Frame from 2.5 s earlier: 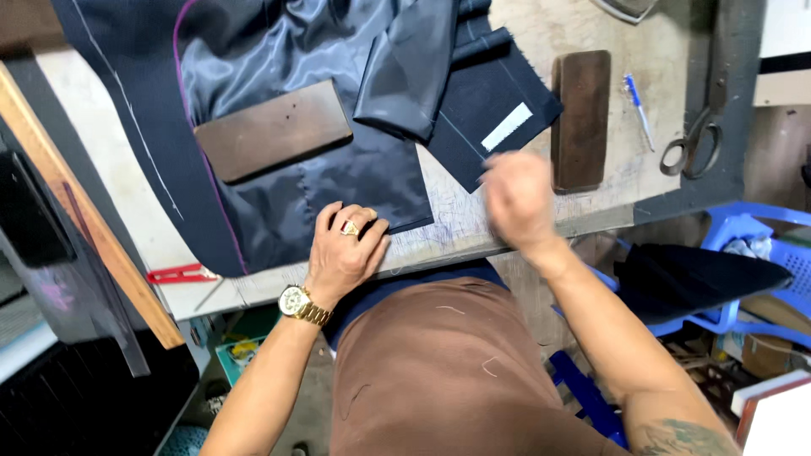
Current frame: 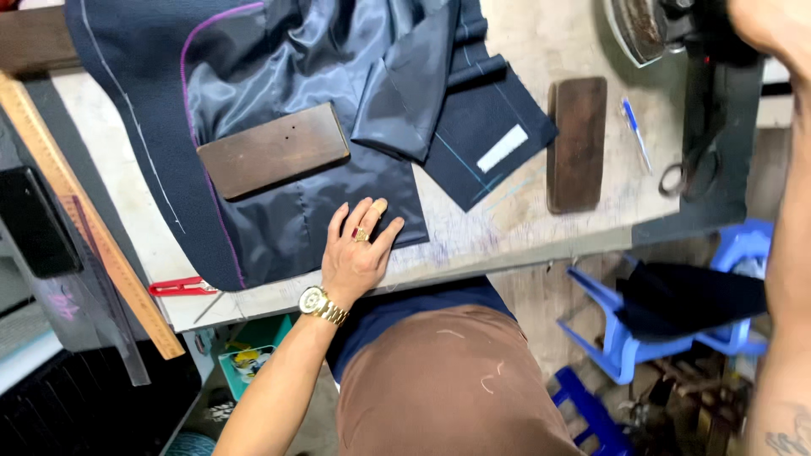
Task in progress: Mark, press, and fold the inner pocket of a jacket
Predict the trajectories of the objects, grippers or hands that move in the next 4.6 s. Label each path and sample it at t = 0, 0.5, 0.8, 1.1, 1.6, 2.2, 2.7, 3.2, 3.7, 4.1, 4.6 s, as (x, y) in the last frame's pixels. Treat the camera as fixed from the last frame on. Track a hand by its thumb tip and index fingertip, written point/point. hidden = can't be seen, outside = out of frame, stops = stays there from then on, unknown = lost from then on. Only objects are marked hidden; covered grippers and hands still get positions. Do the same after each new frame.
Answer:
steam iron with teal hose: hidden (472, 283) (450, 281) (426, 284) (430, 284) (448, 328) (395, 281) (429, 329) (515, 262) (516, 258) (519, 255)
left hand: (391, 231)/(402, 217) (392, 233)/(401, 220) (392, 235)/(401, 221) (356, 236)/(366, 223) (347, 241)/(357, 228) (301, 238)/(311, 230) (298, 252)/(305, 239) (296, 252)/(303, 239) (377, 282)/(382, 270) (408, 283)/(409, 266) (382, 271)/(377, 256)

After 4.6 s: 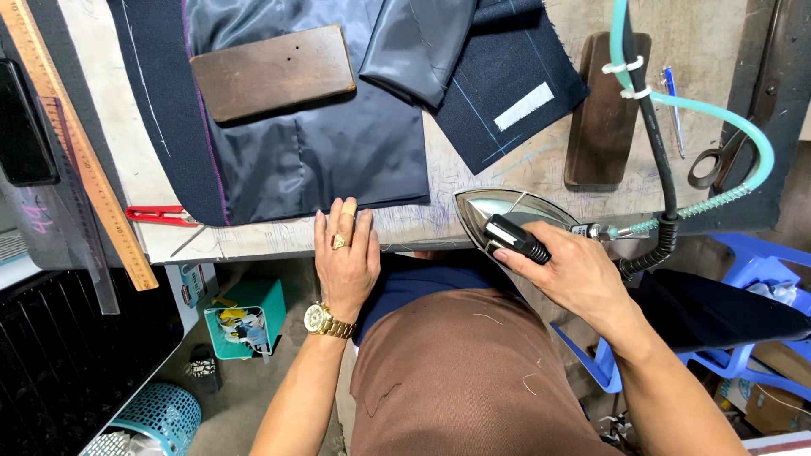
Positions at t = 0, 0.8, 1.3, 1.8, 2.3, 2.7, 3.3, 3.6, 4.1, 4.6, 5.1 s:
steam iron with teal hose: (523, 228) (524, 225) (521, 229) (521, 229) (521, 229) (518, 226) (465, 234) (454, 229) (453, 259) (415, 232) (383, 258)
left hand: (373, 228)/(370, 210) (378, 205)/(377, 197) (380, 192)/(373, 194) (374, 197)/(371, 196) (381, 183)/(395, 174) (381, 186)/(397, 177) (366, 195)/(381, 183) (343, 206)/(359, 198) (326, 209)/(338, 200) (319, 213)/(329, 200) (299, 208)/(311, 193)
right hand: (505, 253)/(518, 236) (504, 244)/(528, 221) (396, 212)/(395, 208) (388, 203)/(385, 197) (396, 217)/(391, 207) (489, 244)/(520, 214) (442, 243)/(469, 221) (425, 247)/(453, 224) (424, 274)/(452, 249) (380, 242)/(416, 234) (335, 281)/(374, 265)

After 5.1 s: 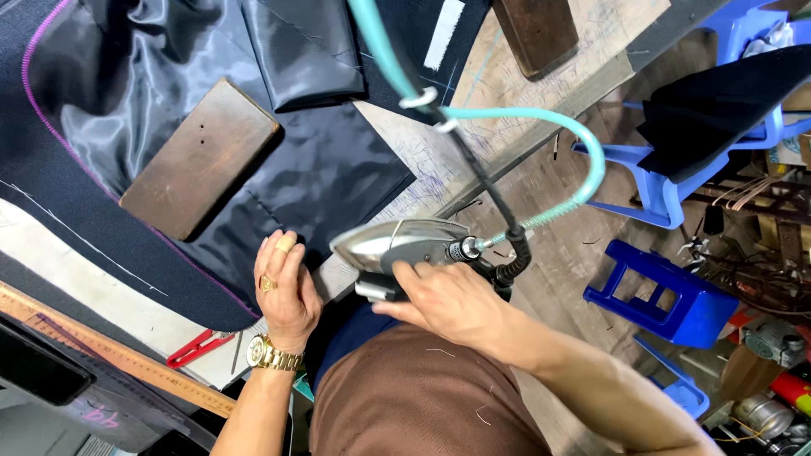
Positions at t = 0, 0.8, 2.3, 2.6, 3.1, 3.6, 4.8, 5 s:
steam iron with teal hose: (405, 257) (484, 195) (413, 223) (411, 234) (438, 241) (450, 249) (437, 290) (382, 258)
left hand: (303, 266)/(304, 246) (304, 260)/(305, 248) (268, 326)/(246, 310) (248, 332)/(235, 318) (249, 271)/(262, 261) (291, 260)/(300, 254) (270, 308)/(285, 291) (270, 314)/(284, 297)
right hand: (379, 309)/(402, 271) (463, 213)/(490, 187) (397, 286)/(419, 249) (402, 285)/(407, 245) (427, 290)/(432, 252) (441, 304)/(448, 264) (406, 326)/(435, 303) (345, 312)/(388, 289)

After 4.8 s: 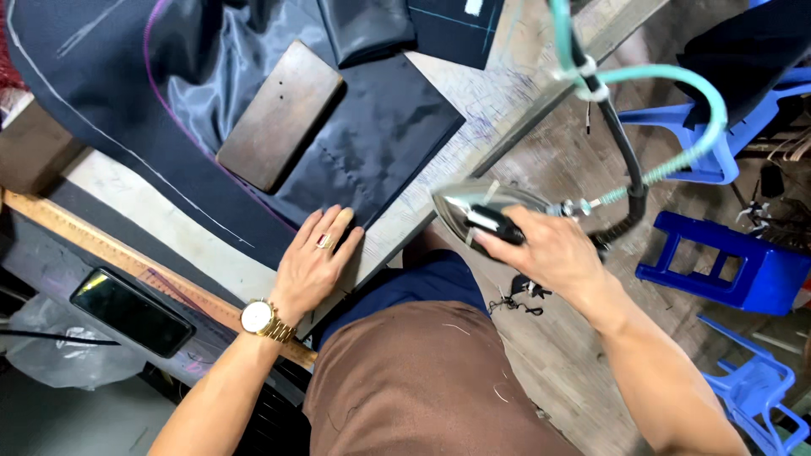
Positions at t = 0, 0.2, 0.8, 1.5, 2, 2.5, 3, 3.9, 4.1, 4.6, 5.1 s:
steam iron with teal hose: (499, 219) (446, 191) (533, 200) (524, 92) (527, 91) (544, 70) (559, 64) (559, 64) (559, 64) (559, 64) (549, 72)
left hand: (348, 243)/(361, 226) (349, 249)/(360, 231) (361, 215)/(364, 199) (446, 125)/(440, 98) (437, 153)/(437, 132) (435, 137)/(434, 129) (441, 126)/(436, 131) (439, 129)/(433, 132) (452, 114)/(452, 102) (447, 121)/(452, 99) (446, 124)/(456, 96)
right hand: (479, 239)/(502, 222) (422, 228)/(458, 207) (519, 219)/(544, 204) (519, 104)/(538, 89) (525, 105)/(538, 89) (549, 93)/(554, 59) (500, 144)/(499, 133) (463, 118)/(456, 118) (472, 128)/(470, 129) (550, 104)/(548, 86) (553, 78)/(551, 48)

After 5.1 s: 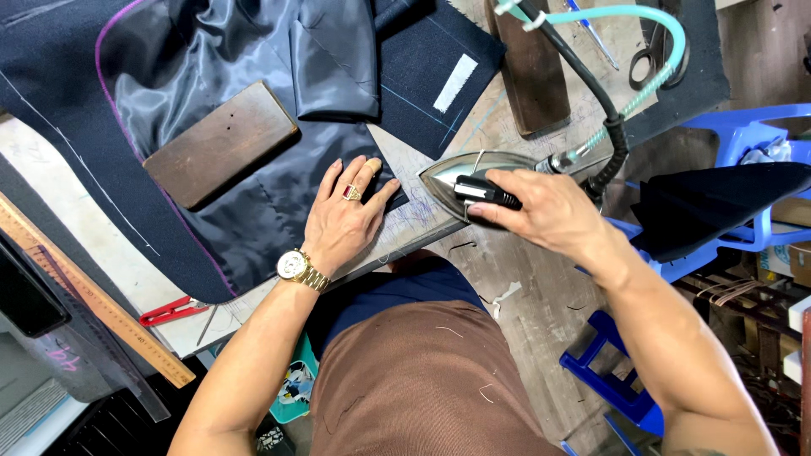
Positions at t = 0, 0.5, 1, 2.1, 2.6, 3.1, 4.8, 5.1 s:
steam iron with teal hose: (490, 186) (464, 209) (457, 206) (480, 209) (403, 218) (516, 217) outside outside
left hand: (383, 202)/(398, 181) (383, 202)/(397, 180) (375, 207)/(387, 182) (328, 257)/(328, 236) (325, 261)/(316, 237) (362, 247)/(358, 224) (406, 205)/(389, 183) (404, 205)/(393, 193)
right hand: (475, 206)/(487, 175) (440, 233)/(457, 199) (433, 240)/(448, 201) (462, 229)/(478, 195) (380, 266)/(392, 226) (504, 229)/(515, 201) outside outside

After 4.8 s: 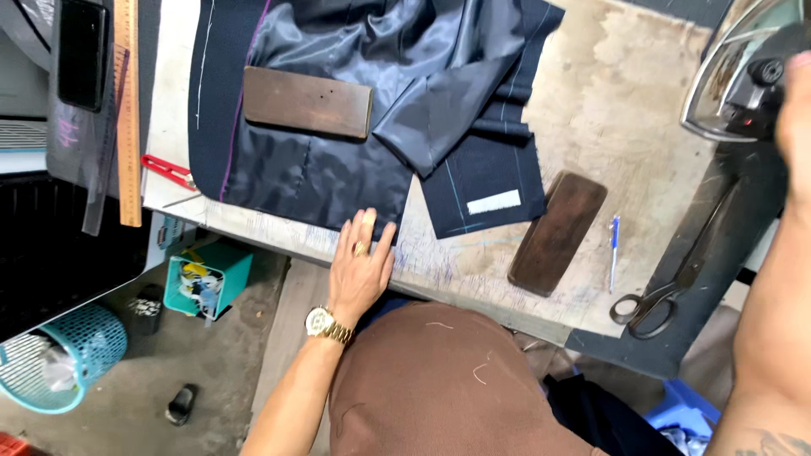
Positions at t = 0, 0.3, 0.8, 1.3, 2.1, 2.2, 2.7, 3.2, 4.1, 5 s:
steam iron with teal hose: (754, 76) (760, 84) (732, 124) stops
brown rectangular weight block with two small holes: (308, 103) (308, 103) (308, 103) (308, 96) (155, 55) stops
left hand: (390, 250)/(392, 226) (388, 249)/(389, 234) (391, 241)/(395, 226) (307, 137)/(299, 68) (357, 227)/(356, 220) (350, 226)/(348, 219) (335, 220)/(338, 210) (308, 228)/(311, 206) (280, 142)/(285, 129) (204, 97)/(194, 95)
right hand: (802, 55)/(792, 51) (756, 96)/(794, 57) (512, 215)/(529, 199) (396, 157)/(406, 132) (454, 224)/(449, 219) (437, 224)/(438, 222) (470, 140)/(473, 124) (419, 203)/(428, 187) (472, 62)/(509, 49) (449, 104)/(454, 85)

